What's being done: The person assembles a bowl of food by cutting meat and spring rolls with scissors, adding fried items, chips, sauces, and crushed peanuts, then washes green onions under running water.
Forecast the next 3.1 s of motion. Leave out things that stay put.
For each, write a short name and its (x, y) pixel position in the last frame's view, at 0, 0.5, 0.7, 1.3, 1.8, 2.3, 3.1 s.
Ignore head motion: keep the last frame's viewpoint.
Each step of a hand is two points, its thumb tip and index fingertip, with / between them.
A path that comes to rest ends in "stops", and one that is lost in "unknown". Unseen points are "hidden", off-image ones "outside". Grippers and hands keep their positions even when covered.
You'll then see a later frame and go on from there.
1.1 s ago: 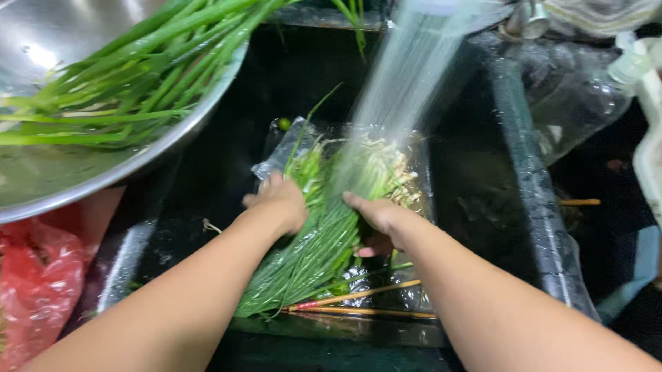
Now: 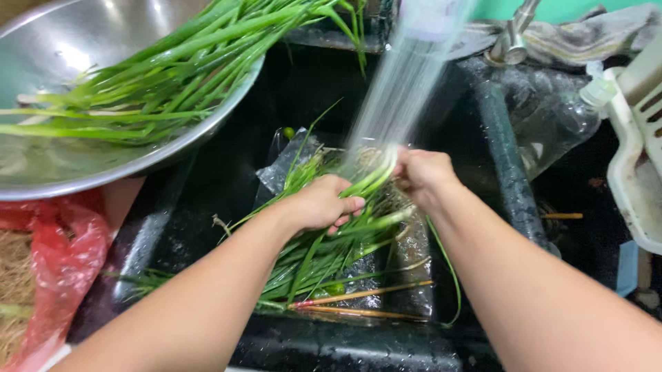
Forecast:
small bunch of green onions: (333, 215) (343, 210) (342, 204) (343, 202) (336, 207) (332, 184) (343, 179)
left hand: (366, 201)/(358, 213) (375, 170)/(367, 178) (368, 164)/(360, 167) (374, 148)/(372, 153) (386, 167)/(386, 179) (357, 122)/(368, 133) (408, 116)/(403, 126)
right hand: (392, 147)/(389, 153) (376, 146)/(373, 156) (382, 138)/(380, 139) (382, 117)/(375, 130) (394, 102)/(381, 116) (393, 137)/(394, 149) (394, 253)/(391, 242)

